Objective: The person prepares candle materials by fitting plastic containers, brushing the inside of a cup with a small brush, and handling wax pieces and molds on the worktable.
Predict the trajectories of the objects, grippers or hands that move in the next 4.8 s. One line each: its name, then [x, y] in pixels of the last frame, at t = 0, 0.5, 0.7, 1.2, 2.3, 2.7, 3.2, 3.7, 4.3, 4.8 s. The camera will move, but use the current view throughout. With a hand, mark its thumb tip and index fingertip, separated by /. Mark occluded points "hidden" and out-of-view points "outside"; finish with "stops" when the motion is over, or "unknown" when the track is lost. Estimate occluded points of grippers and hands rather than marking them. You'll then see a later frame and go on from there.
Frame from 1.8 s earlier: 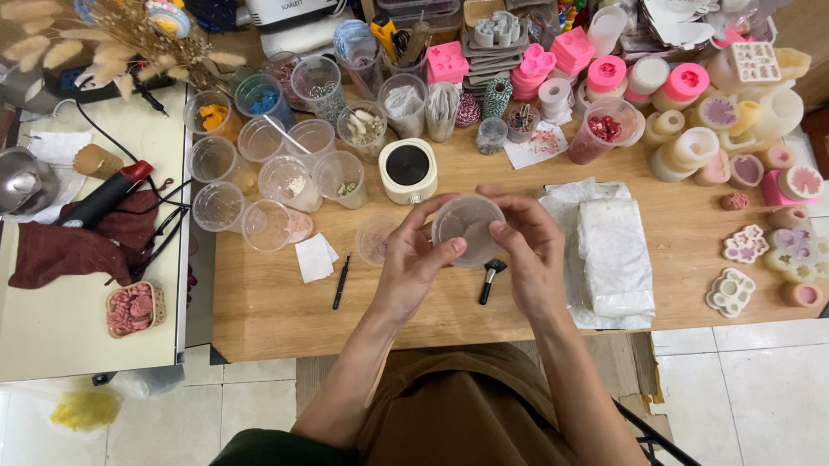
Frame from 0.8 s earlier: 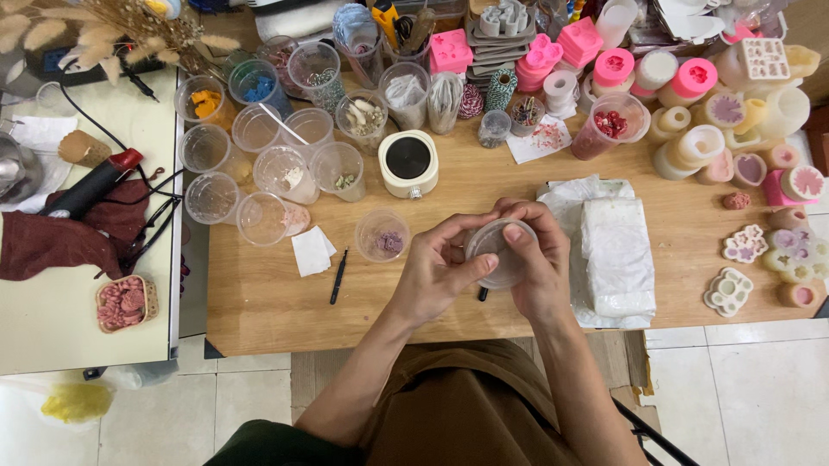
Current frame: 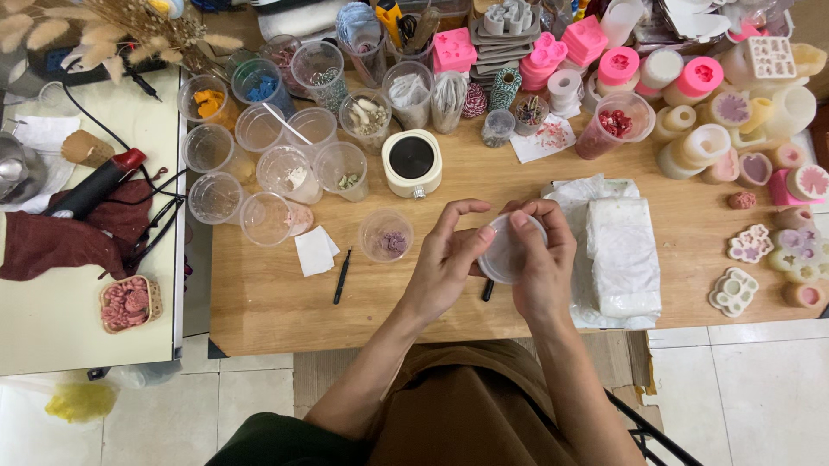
small clear lidded container: [510, 247] [471, 224] [463, 228] [521, 187] [472, 134] stops
clear cup with purple wax bits: [386, 236] [386, 236] [386, 236] [386, 236] [386, 236] [362, 233] [246, 290] [227, 319] [233, 346] [248, 341]
small black fan brush: [488, 290] [488, 290] [488, 290] [488, 290] [491, 262] [471, 210] [402, 256] [358, 256] [378, 243] [359, 183]
left hand: [487, 231]/[487, 208] [432, 207]/[452, 196] [446, 226]/[441, 195] [413, 244]/[416, 239] [400, 262]/[344, 221] [383, 258]/[332, 210] [277, 306]/[212, 274] [261, 331]/[188, 303] [270, 354]/[188, 336] [285, 350]/[202, 332]
right hand: [522, 218]/[521, 215] [459, 264]/[488, 181] [446, 268]/[471, 188] [512, 207]/[529, 165] [485, 283]/[501, 288] [495, 234]/[503, 231] [434, 273]/[430, 266] [405, 270]/[406, 268] [417, 254]/[415, 256] [394, 206]/[397, 211]

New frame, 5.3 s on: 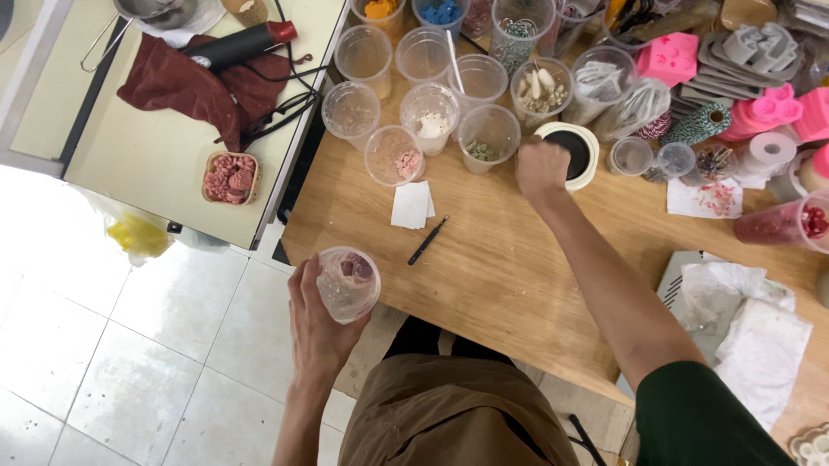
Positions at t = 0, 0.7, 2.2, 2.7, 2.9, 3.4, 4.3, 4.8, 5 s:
clear cup with purple wax bits: [347, 282] [256, 324] [264, 325] [266, 309] stops
small black fan brush: [452, 198] [379, 221] [305, 221] [288, 277] [256, 309] [284, 247] [271, 307] [258, 296] [297, 270]
left hand: [368, 307]/[310, 255] [291, 336]/[209, 305] [275, 349]/[249, 302] [280, 328]/[252, 288] [281, 320]/[253, 284] [277, 330]/[241, 283] stops
right hand: [525, 159]/[527, 163] [377, 228]/[379, 223] [289, 239]/[287, 227] [266, 301]/[270, 293] [237, 325]/[243, 314] [266, 271]/[268, 267] [267, 340]/[258, 325] [241, 323]/[241, 311] [280, 294]/[279, 283]

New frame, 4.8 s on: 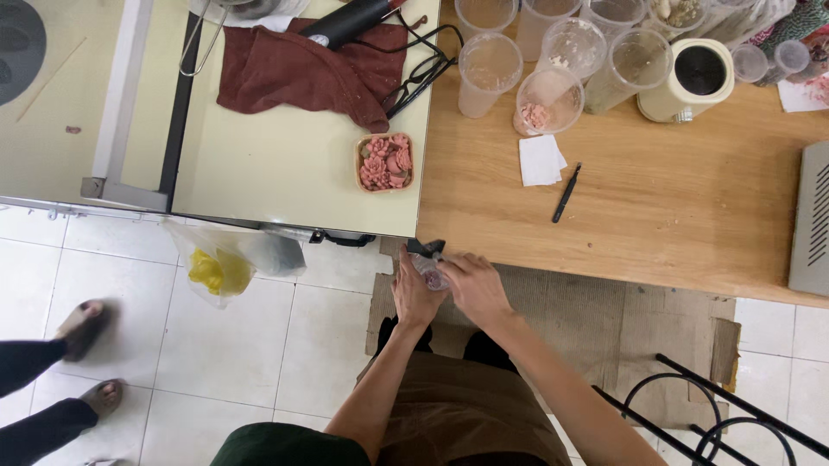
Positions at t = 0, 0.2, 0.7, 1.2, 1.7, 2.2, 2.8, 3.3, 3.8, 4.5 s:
clear cup with purple wax bits: [431, 272] [440, 271] [457, 273] [486, 275] [559, 279] [561, 270] [583, 270] [585, 259] [586, 251] [591, 239]
small black fan brush: [435, 252] [477, 213] [461, 271] [491, 277] [606, 242] [626, 236] [650, 180] stops
left hand: [452, 289]/[401, 247] [456, 290]/[399, 246] [481, 289]/[421, 256] [506, 292]/[452, 250] [575, 296]/[534, 260] [577, 288]/[539, 250] [589, 303]/[563, 233] [594, 291]/[563, 220] [594, 282]/[565, 212] [600, 271]/[568, 202]
right hand: [447, 276]/[443, 264] [493, 231]/[487, 220] [475, 285]/[474, 271] [508, 289]/[508, 278] [613, 255]/[614, 250] [659, 247]/[662, 237] [610, 235]/[616, 226] [612, 229]/[614, 227] [634, 224]/[635, 224] [633, 228]/[634, 226]

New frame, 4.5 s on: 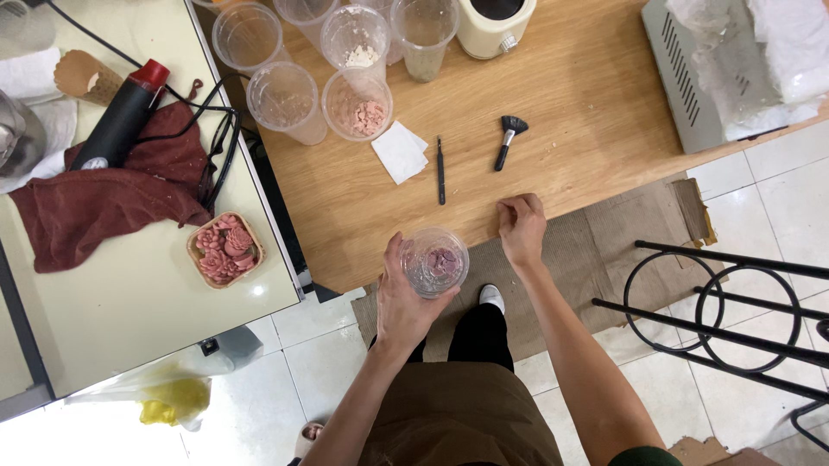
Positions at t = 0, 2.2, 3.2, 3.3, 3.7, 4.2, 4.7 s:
clear cup with purple wax bits: [434, 261] [716, 49] [596, 34] [571, 39] [478, 84] [442, 153] [501, 203]
small black fan brush: [508, 140] [508, 140] [508, 140] [508, 140] [508, 140] [497, 144] [603, 42]
stacked black metal stools: [732, 321] outside outside outside outside stops
left hand: [457, 289]/[394, 234] [729, 93]/outside [614, 79]/outside [591, 82]/outside [504, 119]/[439, 48] [469, 180]/[399, 119] [525, 225]/[456, 175]
right hand: [502, 204]/[503, 201] outside outside outside outside [479, 156]/[498, 172] [608, 48]/[614, 46]

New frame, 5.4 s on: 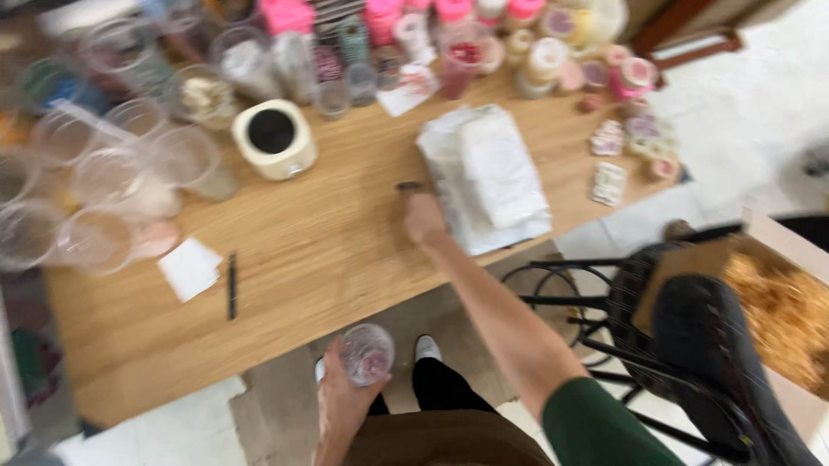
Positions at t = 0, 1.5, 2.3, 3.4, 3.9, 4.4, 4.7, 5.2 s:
clear cup with purple wax bits: [367, 355] [421, 304] [433, 289] [413, 295] [398, 313] [384, 322] [380, 324] [377, 326]
small black fan brush: [409, 190] [456, 244] [459, 209] [420, 237] [379, 281] [381, 299] [375, 300] [346, 240]
left hand: [387, 375]/[336, 335] [441, 320]/[394, 298] [453, 303]/[404, 283] [436, 301]/[383, 287] [422, 310]/[370, 301] [406, 321]/[358, 311] [402, 326]/[350, 317] [400, 328]/[343, 317]
right hand: [406, 211]/[406, 210] [458, 256]/[456, 248] [465, 234]/[467, 235] [430, 248]/[425, 238] [399, 285]/[391, 278] [396, 312]/[388, 305] [387, 302]/[376, 295] [360, 253]/[355, 246]

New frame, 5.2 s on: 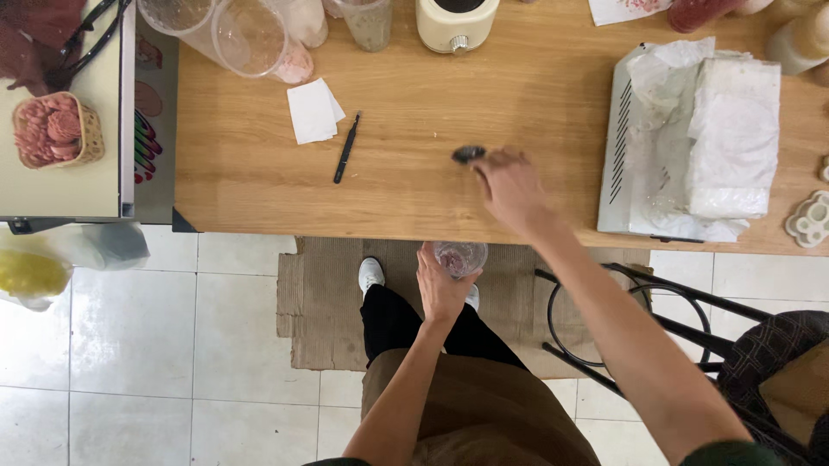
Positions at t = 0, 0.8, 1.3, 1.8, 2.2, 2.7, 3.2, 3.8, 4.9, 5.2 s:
clear cup with purple wax bits: [459, 258] [451, 256] [439, 256] [437, 252] [440, 258] [448, 258] stops
small black fan brush: [471, 157] [453, 108] [454, 238] [453, 176] [434, 121] [460, 173] [464, 183] [467, 178] [450, 235] [466, 167]
left hand: [479, 271]/[430, 232] [471, 269]/[423, 233] [464, 265]/[417, 234] [458, 268]/[410, 235] [457, 277]/[413, 240] [468, 270]/[421, 236] [462, 264]/[414, 233] [466, 272]/[419, 235] stops
right hand: [480, 177]/[476, 168] [467, 111]/[465, 104] [456, 251]/[462, 244] [463, 183]/[458, 173] [447, 134]/[450, 127] [467, 185]/[472, 186] [481, 196]/[475, 184] [485, 185]/[480, 174] [467, 240]/[465, 229] [477, 184]/[476, 179]

